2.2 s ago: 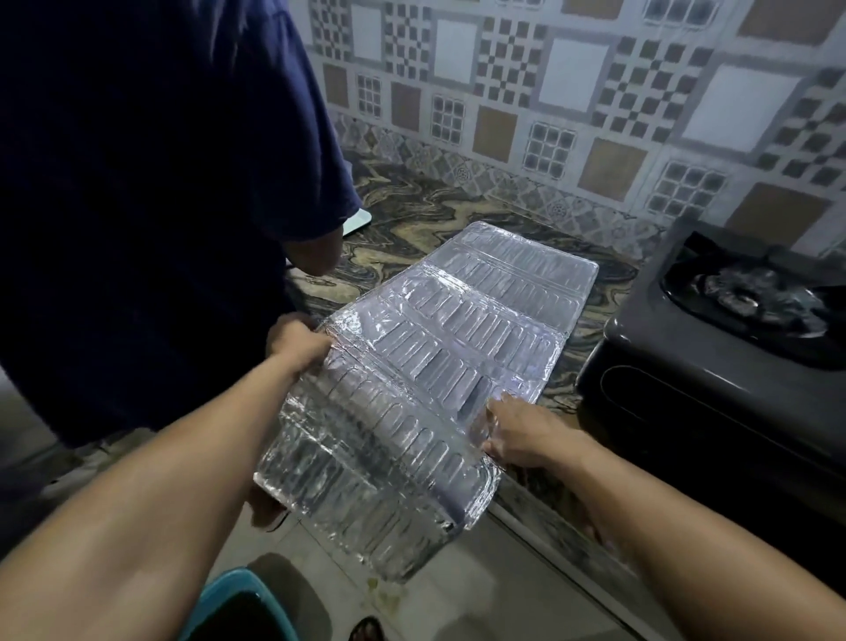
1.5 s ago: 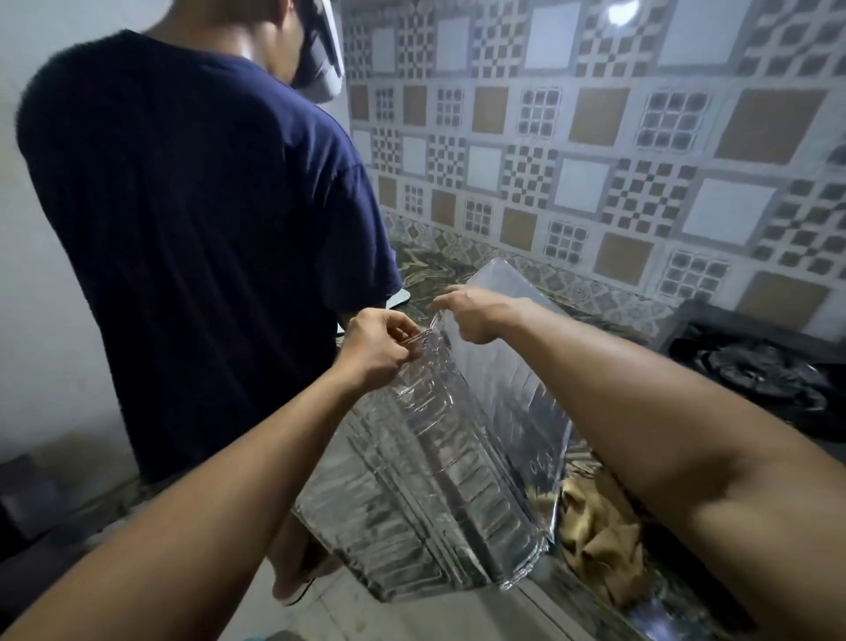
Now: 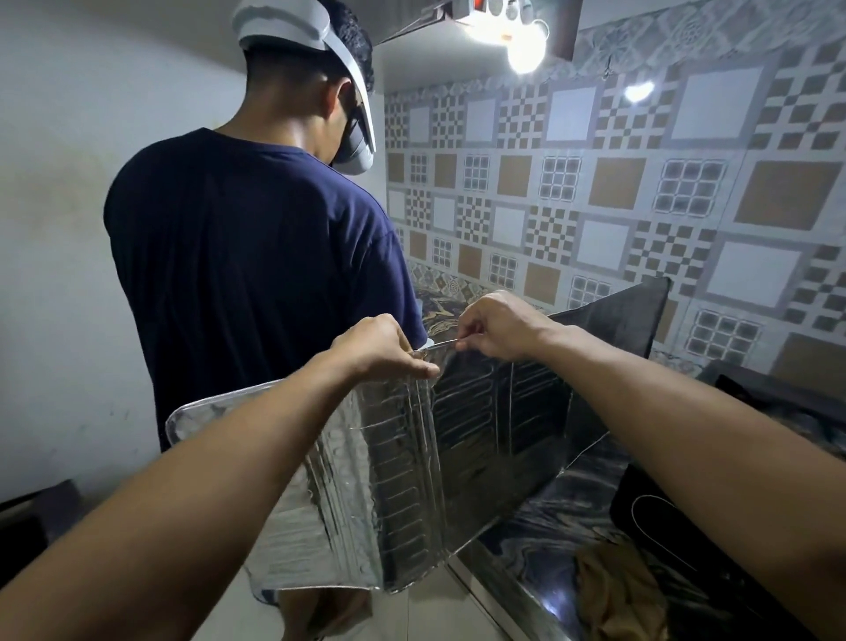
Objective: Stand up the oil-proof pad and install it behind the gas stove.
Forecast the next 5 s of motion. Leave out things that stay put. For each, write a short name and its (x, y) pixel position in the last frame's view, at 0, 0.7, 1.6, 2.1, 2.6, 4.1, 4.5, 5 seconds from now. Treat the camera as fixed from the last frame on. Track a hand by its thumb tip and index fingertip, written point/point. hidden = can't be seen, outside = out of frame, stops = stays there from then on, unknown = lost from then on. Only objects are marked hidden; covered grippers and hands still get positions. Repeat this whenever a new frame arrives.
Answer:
foldable foil oil-proof pad: (456, 449) (477, 412) (729, 291) (820, 252) (841, 271) outside stops
left hand: (443, 372)/(408, 374) (311, 380)/(313, 381) (568, 275)/(558, 283) (658, 231)/(646, 243) (690, 251)/(677, 263) (747, 315)/(740, 330) (740, 308)/(735, 327) (739, 305)/(732, 325)
right hand: (455, 345)/(457, 345) (605, 290)/(591, 304) outside outside outside outside outside outside

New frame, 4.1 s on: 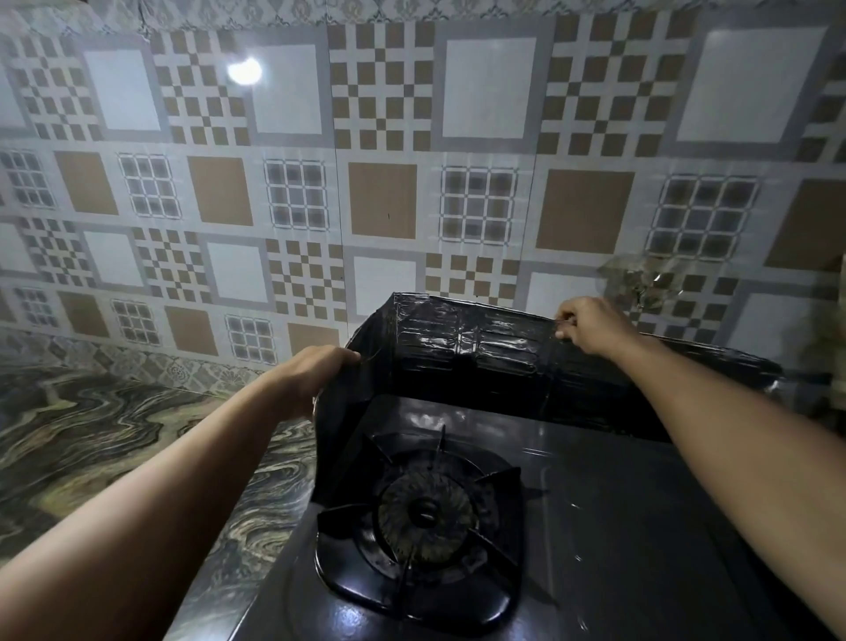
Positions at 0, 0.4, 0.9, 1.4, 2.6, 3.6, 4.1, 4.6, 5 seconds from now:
foldable foil oil-proof pad: (469, 357) (469, 356) (467, 356) (468, 357) (468, 364) (455, 356) (448, 351) (453, 352) (459, 355)
left hand: (361, 364)/(363, 381) (354, 355)/(360, 376) (350, 352)/(354, 376) (355, 357)/(358, 376) (346, 411)/(349, 419) (289, 461)/(302, 455) (302, 478)/(304, 481) (310, 476)/(301, 489) (295, 485)/(296, 486)
right hand: (561, 332)/(558, 326) (554, 332)/(558, 334) (550, 329)/(554, 326) (573, 350)/(576, 320) (598, 340)/(594, 315) (381, 353)/(353, 302) (381, 346)/(355, 297) (407, 344)/(381, 290) (417, 359)/(402, 307)

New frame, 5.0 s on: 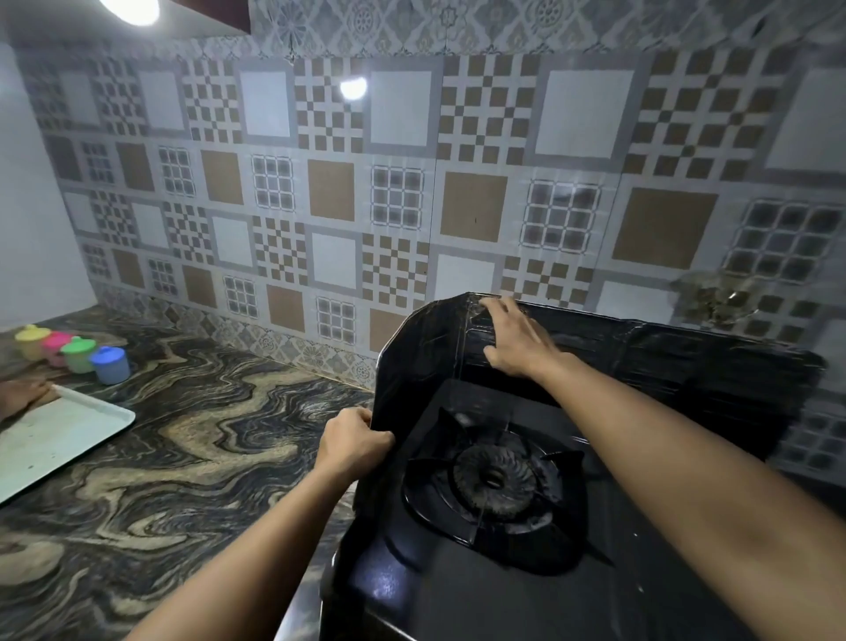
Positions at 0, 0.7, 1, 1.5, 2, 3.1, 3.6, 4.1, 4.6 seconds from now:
foldable foil oil-proof pad: (535, 346) (531, 357) (535, 350) (523, 344) (517, 340) (532, 342) (532, 342) (532, 348) (525, 347)
left hand: (388, 437)/(387, 439) (400, 447)/(399, 456) (393, 446)/(392, 455) (395, 465)/(397, 460) (393, 475)/(398, 461) (405, 450)/(407, 465) (385, 462)/(395, 466) (363, 453)/(376, 456) (352, 470)/(354, 475)
right hand: (493, 347)/(483, 301) (458, 383)/(459, 365) (450, 311)/(456, 335) (426, 312)/(427, 312) (411, 306)/(422, 313) (440, 329)/(439, 329) (419, 307)/(442, 324) (426, 316)/(457, 332) (452, 366)/(479, 378)

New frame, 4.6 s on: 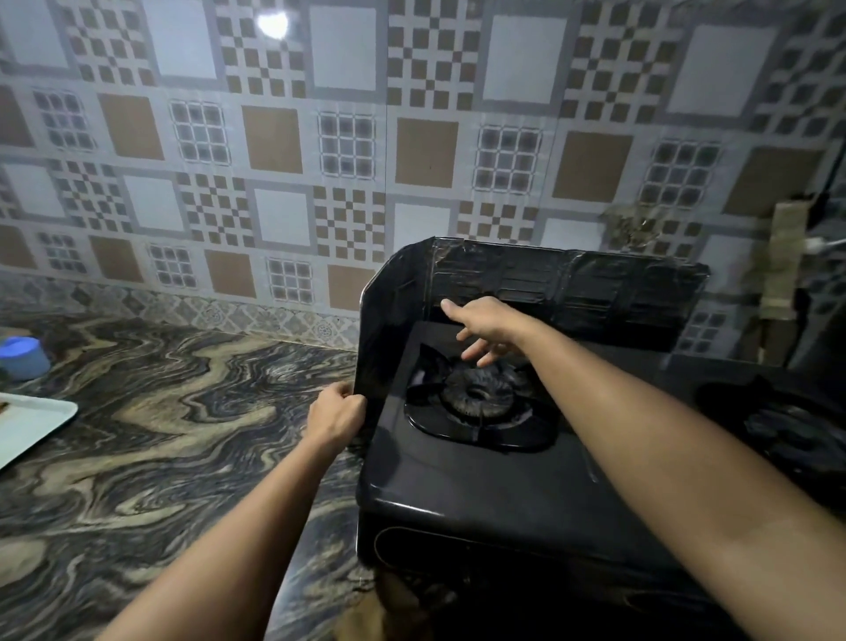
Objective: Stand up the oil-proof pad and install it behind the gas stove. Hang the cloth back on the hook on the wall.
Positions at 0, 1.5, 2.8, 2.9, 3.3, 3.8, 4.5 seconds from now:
brown cloth: (381, 613) outside (696, 622) (648, 617) (712, 522) (730, 365) (676, 314)
left hand: (362, 405)/(362, 411) outside (714, 518)/(727, 523) (760, 510)/(755, 492) (701, 421)/(682, 379) (776, 398)/(724, 351) (621, 264)/(630, 263)
right hand: (440, 301)/(458, 312) (467, 632)/(456, 639) (794, 541)/(831, 411) (754, 565)/(738, 411) (724, 455)/(707, 448) (761, 266)/(765, 283) (774, 245)/(756, 231)

